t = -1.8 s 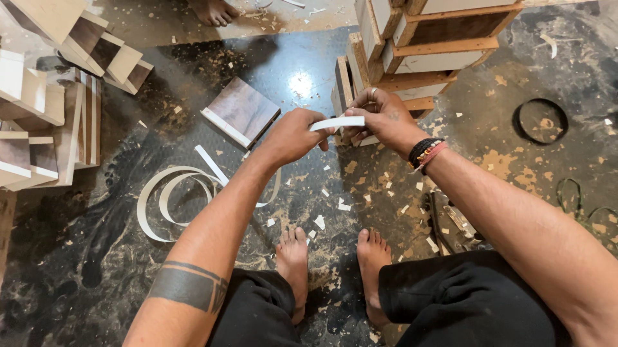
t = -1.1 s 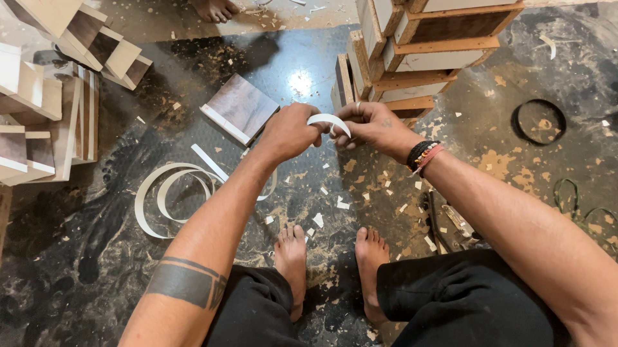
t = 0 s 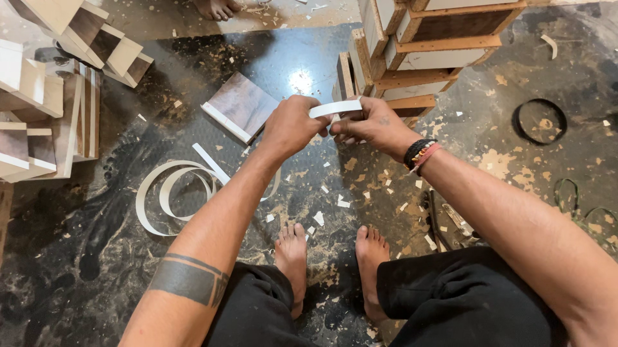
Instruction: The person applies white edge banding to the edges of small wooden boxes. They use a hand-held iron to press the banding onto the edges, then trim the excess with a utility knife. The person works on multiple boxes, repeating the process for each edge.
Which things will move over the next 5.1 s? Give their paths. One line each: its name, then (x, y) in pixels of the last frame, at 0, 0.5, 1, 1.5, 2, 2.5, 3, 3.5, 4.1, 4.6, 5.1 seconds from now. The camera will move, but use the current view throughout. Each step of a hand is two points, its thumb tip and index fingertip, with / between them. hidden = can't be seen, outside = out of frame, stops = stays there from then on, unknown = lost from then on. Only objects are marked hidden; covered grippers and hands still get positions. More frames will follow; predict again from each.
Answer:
long white edge banding strip: (276, 181) (278, 182) (279, 184) (280, 180) (279, 175) (283, 171) (284, 173) (283, 179) (291, 179) (291, 181) (299, 182)
left hand: (328, 117)/(324, 123) (328, 121)/(325, 126) (327, 119)/(324, 121) (333, 118)/(331, 113) (326, 116)/(326, 112) (325, 105)/(324, 100) (328, 106)/(320, 80) (334, 109)/(329, 87) (323, 105)/(318, 85) (328, 107)/(321, 80) (331, 103)/(327, 82)
right hand: (336, 127)/(336, 115) (346, 113)/(350, 109) (339, 127)/(337, 115) (345, 109)/(348, 106) (341, 123)/(335, 107) (332, 126)/(331, 100) (331, 120)/(341, 111) (335, 118)/(345, 111) (324, 125)/(326, 92) (324, 125)/(326, 98) (335, 115)/(335, 101)

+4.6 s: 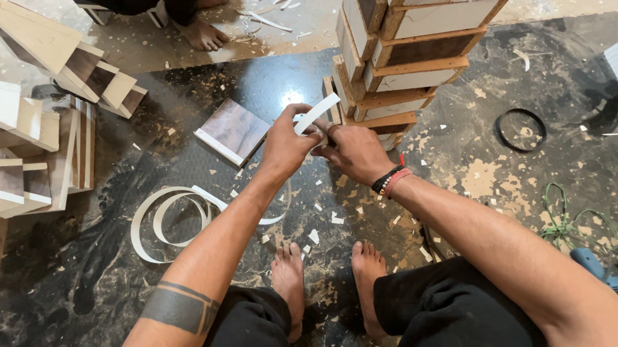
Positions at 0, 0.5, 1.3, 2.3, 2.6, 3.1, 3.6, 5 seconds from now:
long white edge banding strip: (286, 207) (294, 208) (300, 221) (266, 206) (262, 204) (261, 203) (250, 201) (224, 181)
left hand: (317, 135)/(309, 111) (320, 131)/(315, 112) (330, 139)/(329, 128) (289, 156)/(292, 153) (283, 162)/(282, 161) (283, 164)/(281, 162) (281, 164)/(278, 163) (314, 167)/(302, 159)
right hand: (315, 153)/(316, 127) (325, 142)/(324, 130) (339, 147)/(347, 146) (434, 148)/(444, 143) (441, 148)/(440, 142) (433, 148)/(436, 137) (407, 148)/(417, 145) (340, 169)/(348, 160)

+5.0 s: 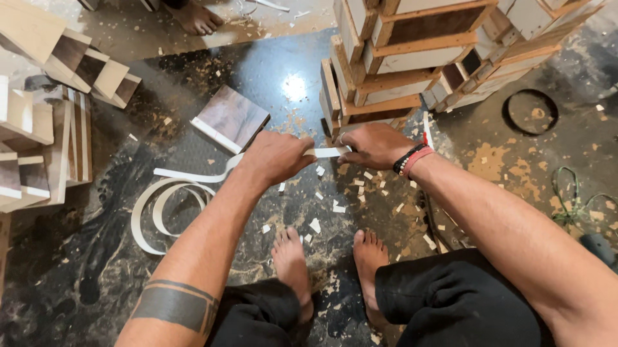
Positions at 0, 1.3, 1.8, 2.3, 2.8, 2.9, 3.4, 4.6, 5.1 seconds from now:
long white edge banding strip: (224, 175) (195, 178) (217, 178) (233, 197) (231, 200) (233, 195) (233, 194) (228, 187) (230, 186)
small open wooden box: hidden outside (375, 178) (354, 175) (339, 175) stops
left hand: (314, 160)/(302, 152) (288, 145)/(284, 135) (277, 172)/(267, 162) (321, 199)/(318, 189) (319, 212)/(320, 200) (325, 211)/(326, 198) (338, 205)/(340, 192) (331, 205)/(338, 196) (336, 207)/(342, 198)
right hand: (341, 162)/(349, 152) outside (412, 190)/(404, 196) (362, 204)/(372, 202) (366, 197)/(361, 189) (365, 201)/(363, 188) (351, 201)/(352, 189) (365, 198)/(364, 187) (370, 198)/(367, 187)

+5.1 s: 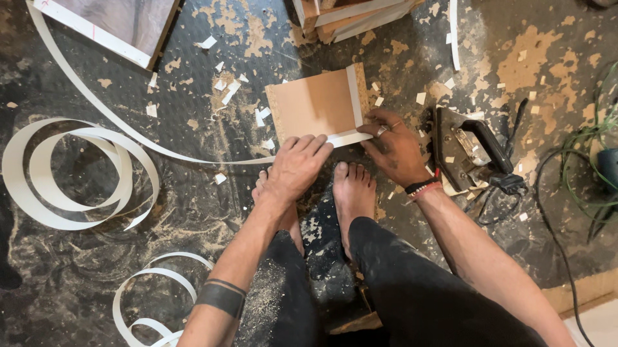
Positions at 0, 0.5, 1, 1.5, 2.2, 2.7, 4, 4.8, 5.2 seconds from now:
long white edge banding strip: (154, 147) (156, 147) (156, 151) (157, 153) (154, 151) (157, 156) (156, 159) (152, 162) (150, 166)
black hand-held iron: (469, 148) (469, 148) (469, 148) (467, 150) (394, 133) (370, 137) (373, 143) (322, 155) (323, 157)
left hand: (320, 160)/(326, 146) (321, 162)/(325, 150) (324, 162)/(326, 152) (324, 164)/(327, 154) (328, 160)/(329, 149) (309, 164)/(315, 150) (296, 166)/(299, 153) (287, 155)/(281, 156) (289, 155)/(283, 144)
right hand: (366, 144)/(362, 129) (371, 145)/(366, 129) (373, 143)/(371, 126) (488, 136)/(496, 132) (411, 118)/(415, 120) (368, 124)/(382, 124) (375, 133)/(384, 118) (315, 148)/(325, 132) (314, 148)/(326, 131)

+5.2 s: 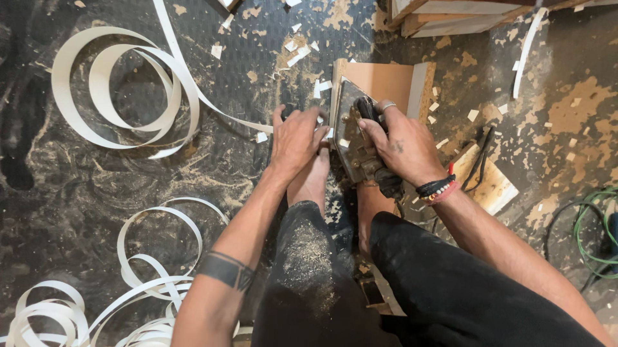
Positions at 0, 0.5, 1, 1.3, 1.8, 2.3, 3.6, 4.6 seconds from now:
long white edge banding strip: (200, 96) (192, 113) stops
small open wooden box: (380, 92) (380, 92) (380, 92) (372, 99) (378, 97) (380, 97) (411, 85) (388, 91)
black hand-held iron: (365, 135) (363, 135) (372, 135) (403, 139) (523, 266) (490, 228) (491, 178) (491, 178)
left hand: (328, 127)/(325, 115) (301, 143)/(306, 121) (320, 153)/(325, 135) (329, 145)/(342, 130) (339, 137)/(343, 124) (341, 141)/(347, 124) (317, 111)/(309, 90) (348, 127)/(336, 93)
right hand: (364, 122)/(377, 110) (362, 124)/(376, 111) (375, 126)/(386, 114) (415, 128)/(428, 121) (531, 255)/(546, 257) (528, 219)/(534, 211) (387, 97)/(400, 58) (435, 101)/(454, 88)

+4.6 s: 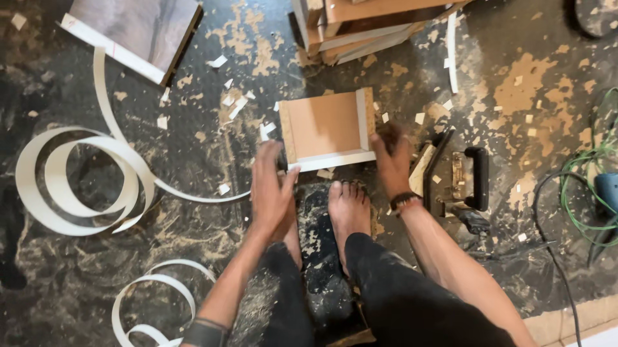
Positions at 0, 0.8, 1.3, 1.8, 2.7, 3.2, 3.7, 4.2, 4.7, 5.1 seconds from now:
small open wooden box: (327, 129) (326, 131) (336, 137) (335, 138) (335, 140) (335, 140) (336, 143) (338, 136) (338, 141) (339, 142)
left hand: (299, 170)/(280, 143) (298, 164)/(286, 140) (297, 165)/(289, 141) (298, 166)/(289, 143) (299, 168)/(289, 146) (299, 167)/(290, 145) (293, 165)/(287, 146) (297, 168)/(285, 147) (300, 170)/(290, 151) (262, 188)/(254, 174)
right hand: (371, 130)/(388, 111) (354, 137)/(375, 105) (385, 155)/(383, 150) (380, 164)/(385, 165) (381, 162)/(378, 162) (379, 161)/(378, 159) (373, 158)/(380, 165) (312, 167)/(309, 137) (344, 166)/(345, 142) (386, 160)/(374, 145)

